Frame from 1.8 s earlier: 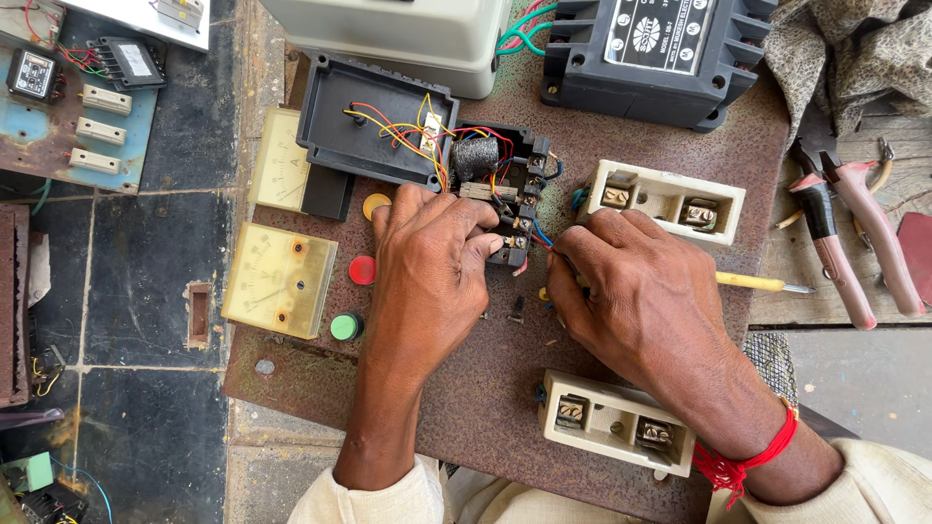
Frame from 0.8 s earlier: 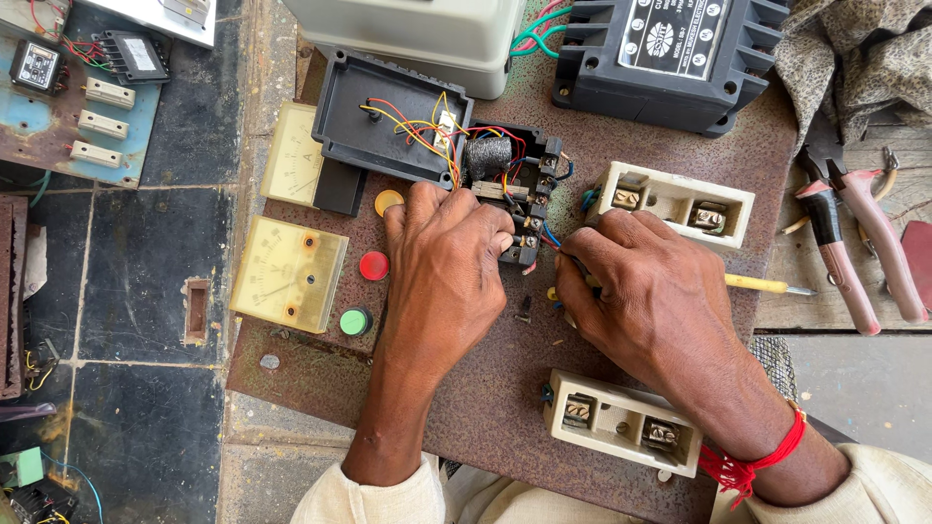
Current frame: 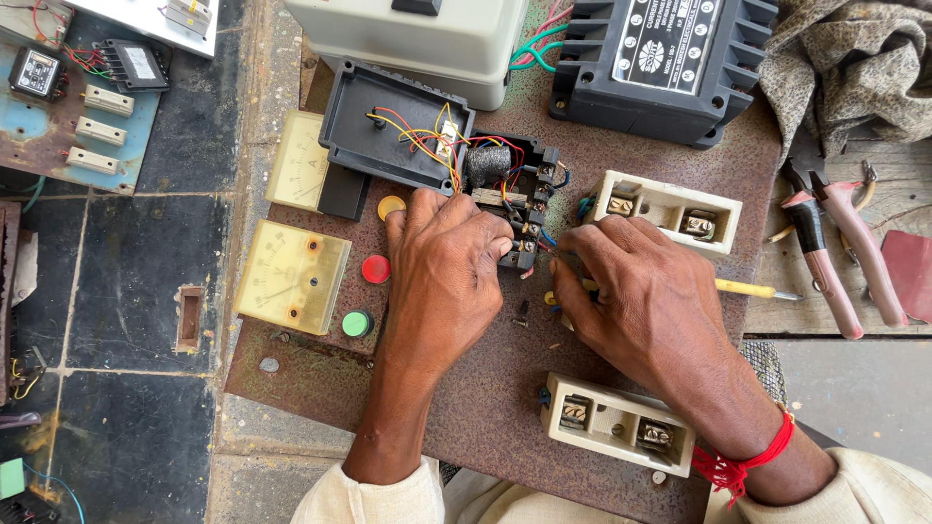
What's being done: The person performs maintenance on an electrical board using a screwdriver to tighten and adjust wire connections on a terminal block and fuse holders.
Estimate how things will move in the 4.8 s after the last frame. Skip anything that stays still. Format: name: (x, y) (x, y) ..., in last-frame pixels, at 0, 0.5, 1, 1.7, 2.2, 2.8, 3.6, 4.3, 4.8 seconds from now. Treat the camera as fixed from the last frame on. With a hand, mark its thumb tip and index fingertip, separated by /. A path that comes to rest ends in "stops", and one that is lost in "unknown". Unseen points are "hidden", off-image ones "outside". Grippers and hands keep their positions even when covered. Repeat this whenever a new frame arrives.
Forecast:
green-handled screwdriver with yellow shaft: (725, 285) (854, 232) (666, 163) (552, 159) (550, 163) (549, 165) (613, 129) (656, 128) (702, 168)
left hand: (505, 243)/(508, 235) (499, 243)/(505, 221) (506, 248)/(521, 211) (500, 225)/(507, 193) (563, 193)/(550, 183) (576, 193)/(540, 186) (478, 200)/(484, 182) (490, 191)/(510, 176) (503, 189)/(513, 177)
right hand: (560, 271)/(572, 253) outside outside outside/(656, 87) outside/(542, 114) (540, 99)/(514, 112) (558, 180)/(572, 120) (589, 179)/(602, 134) (617, 198)/(635, 177)

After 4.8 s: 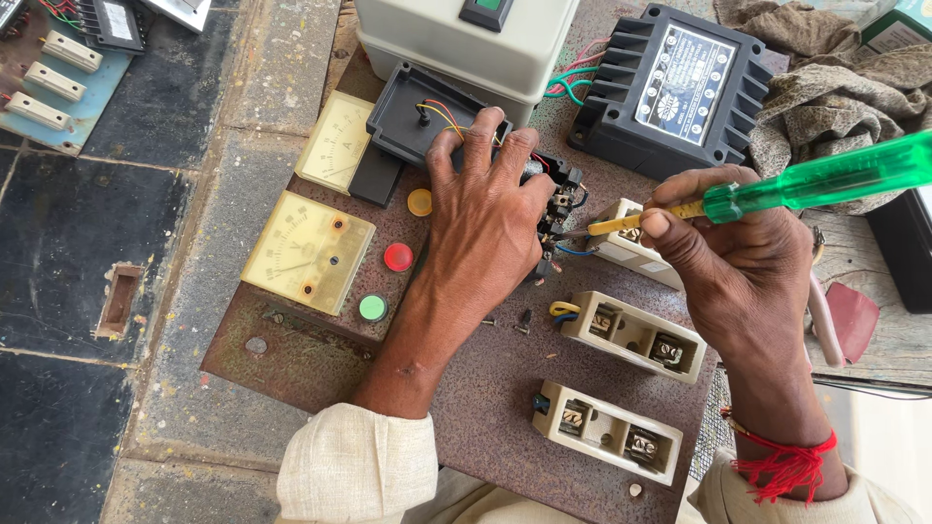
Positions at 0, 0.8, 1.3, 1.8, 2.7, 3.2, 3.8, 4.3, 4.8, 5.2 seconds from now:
green-handled screwdriver with yellow shaft: (721, 205) (718, 209) (842, 194) (797, 244) (782, 216) (698, 214) (704, 216) (733, 206) (744, 206) (740, 212)
left hand: (528, 203)/(538, 193) (538, 203)/(536, 200) (535, 206)/(544, 193) (499, 319)/(511, 293) (506, 239)/(508, 206) (516, 174)/(508, 150) (518, 162)/(512, 160) (516, 187)/(524, 183) (576, 260)/(565, 254) (514, 270)/(499, 228)
right hand: (645, 221)/(660, 206) (645, 226)/(657, 208) (770, 187)/(783, 185) (735, 239)/(739, 240) (745, 225)/(738, 208) (676, 227)/(690, 205) (681, 226)/(691, 211) (704, 211)/(708, 201) (714, 211)/(718, 200) (707, 215)/(711, 205)

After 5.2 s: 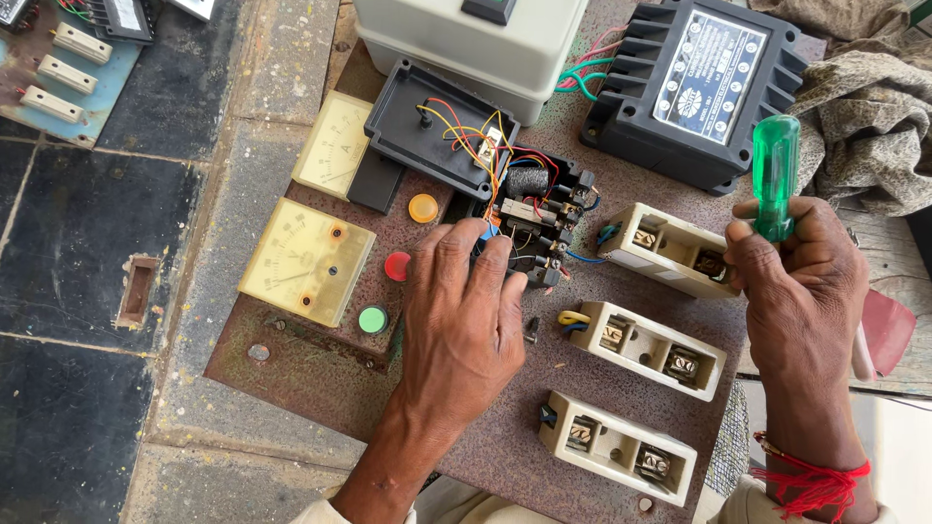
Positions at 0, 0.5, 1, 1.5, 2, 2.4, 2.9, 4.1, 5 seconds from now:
green-handled screwdriver with yellow shaft: (773, 223) (675, 274) (666, 249) (667, 234) (816, 254) (795, 269) (790, 277) (848, 314) (762, 251)
left hand: (522, 285)/(506, 240) (531, 295)/(519, 248) (529, 302)/(526, 251) (530, 301)/(524, 251) (532, 299)/(534, 249) (517, 296)/(533, 245) (516, 263)/(528, 246) (499, 300)/(504, 279) (594, 320)/(601, 291)
right hand: (735, 226)/(740, 214) (634, 280)/(653, 244) (625, 243)/(650, 250) (631, 235)/(647, 245) (769, 248)/(764, 241) (755, 255)/(753, 249) (749, 262)/(746, 256) outside (745, 253)/(749, 230)

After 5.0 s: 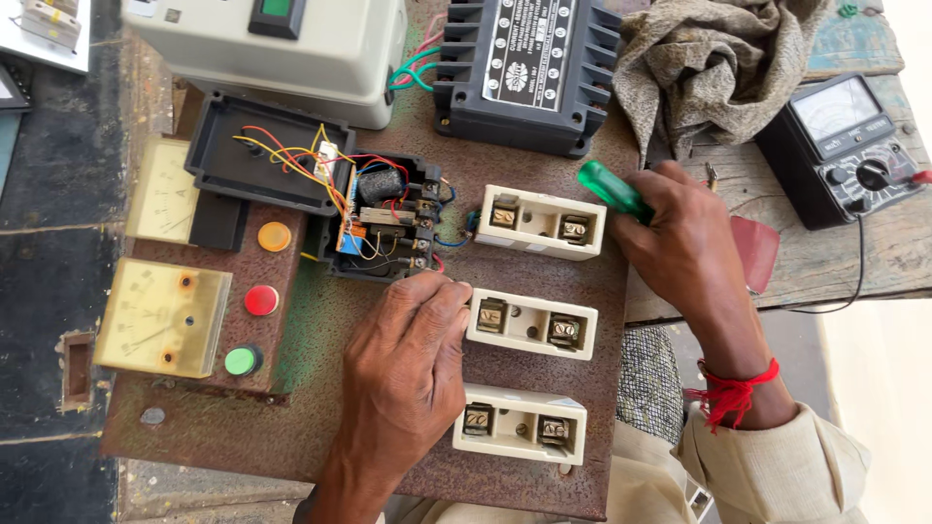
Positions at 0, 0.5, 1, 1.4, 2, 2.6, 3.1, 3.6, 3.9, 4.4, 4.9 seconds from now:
green-handled screwdriver with yellow shaft: (635, 207) (573, 278) (546, 256) (571, 244) (536, 204) (471, 166) (482, 155) (477, 161) (480, 161) (482, 161) (474, 164)
left hand: (465, 316)/(461, 287) (513, 323)/(509, 279) (480, 303)/(474, 278) (410, 232)/(403, 215) (418, 206)/(416, 184) (418, 203)/(410, 186) (404, 217)/(411, 177) (413, 200)/(404, 197) (399, 209)/(406, 189) (399, 197)/(413, 163) (402, 198)/(414, 171)
right hand: (620, 212)/(620, 189) (528, 299)/(522, 291) (514, 278)/(503, 272) (535, 258)/(521, 256) (492, 219)/(503, 213) (426, 201)/(445, 197) (437, 187)/(466, 202) (442, 193)/(473, 202) (443, 193)/(473, 202) (443, 194)/(471, 196) (438, 201)/(468, 189)

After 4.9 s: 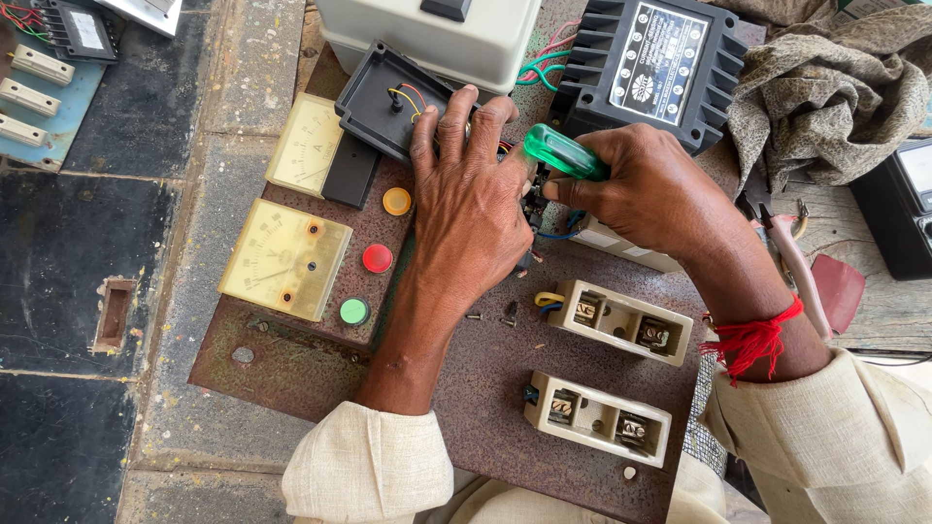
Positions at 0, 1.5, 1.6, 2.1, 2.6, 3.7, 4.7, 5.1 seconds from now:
green-handled screwdriver with yellow shaft: (587, 166) (585, 166) (583, 166) (581, 162) (656, 86) (680, 102) (627, 105) (616, 117)
right hand: (547, 195)/(572, 189) (553, 191)/(566, 194) (554, 190)/(566, 190) (550, 186)/(570, 200) (607, 103)/(617, 137) (730, 50)/(651, 123) (571, 139)/(607, 98) (575, 161)/(587, 96)

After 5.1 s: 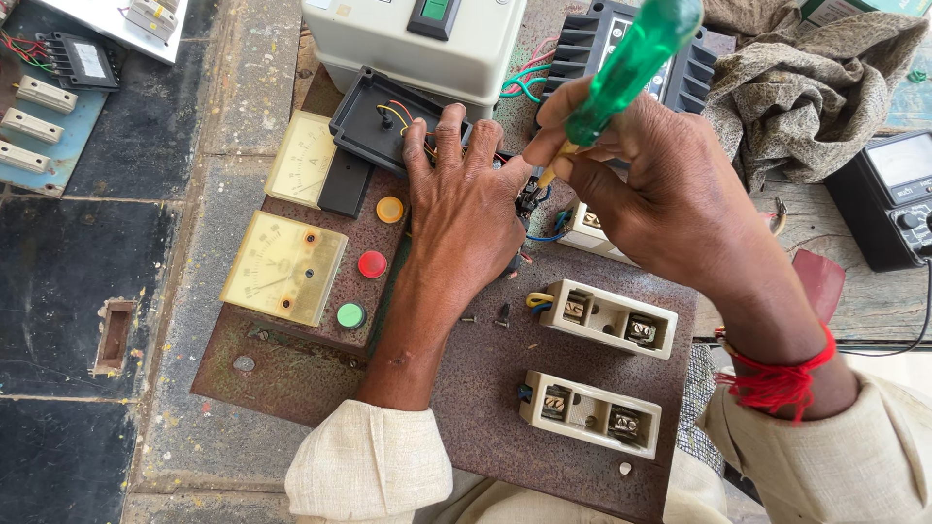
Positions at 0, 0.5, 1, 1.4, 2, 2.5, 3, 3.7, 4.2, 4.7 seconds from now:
green-handled screwdriver with yellow shaft: (587, 125) (591, 121) (669, 76) (553, 158) (537, 170) (539, 171) (544, 168) (662, 93) (632, 117) (628, 112)
left hand: (502, 204)/(522, 177) (503, 204)/(518, 178) (505, 206)/(517, 184) (518, 199)/(524, 172) (511, 196)/(513, 177) (511, 195)/(513, 179) (514, 193)/(516, 183) (515, 194)/(516, 189) (515, 192)/(517, 186) (512, 202)/(516, 195)
right hand: (551, 166)/(560, 106) (535, 163)/(558, 143) (600, 122)/(625, 114) (559, 193)/(583, 170) (543, 208)/(561, 172) (544, 209)/(560, 184) (553, 193)/(571, 186) (620, 121)/(616, 113) (595, 140)/(588, 136) (632, 134)/(616, 145)

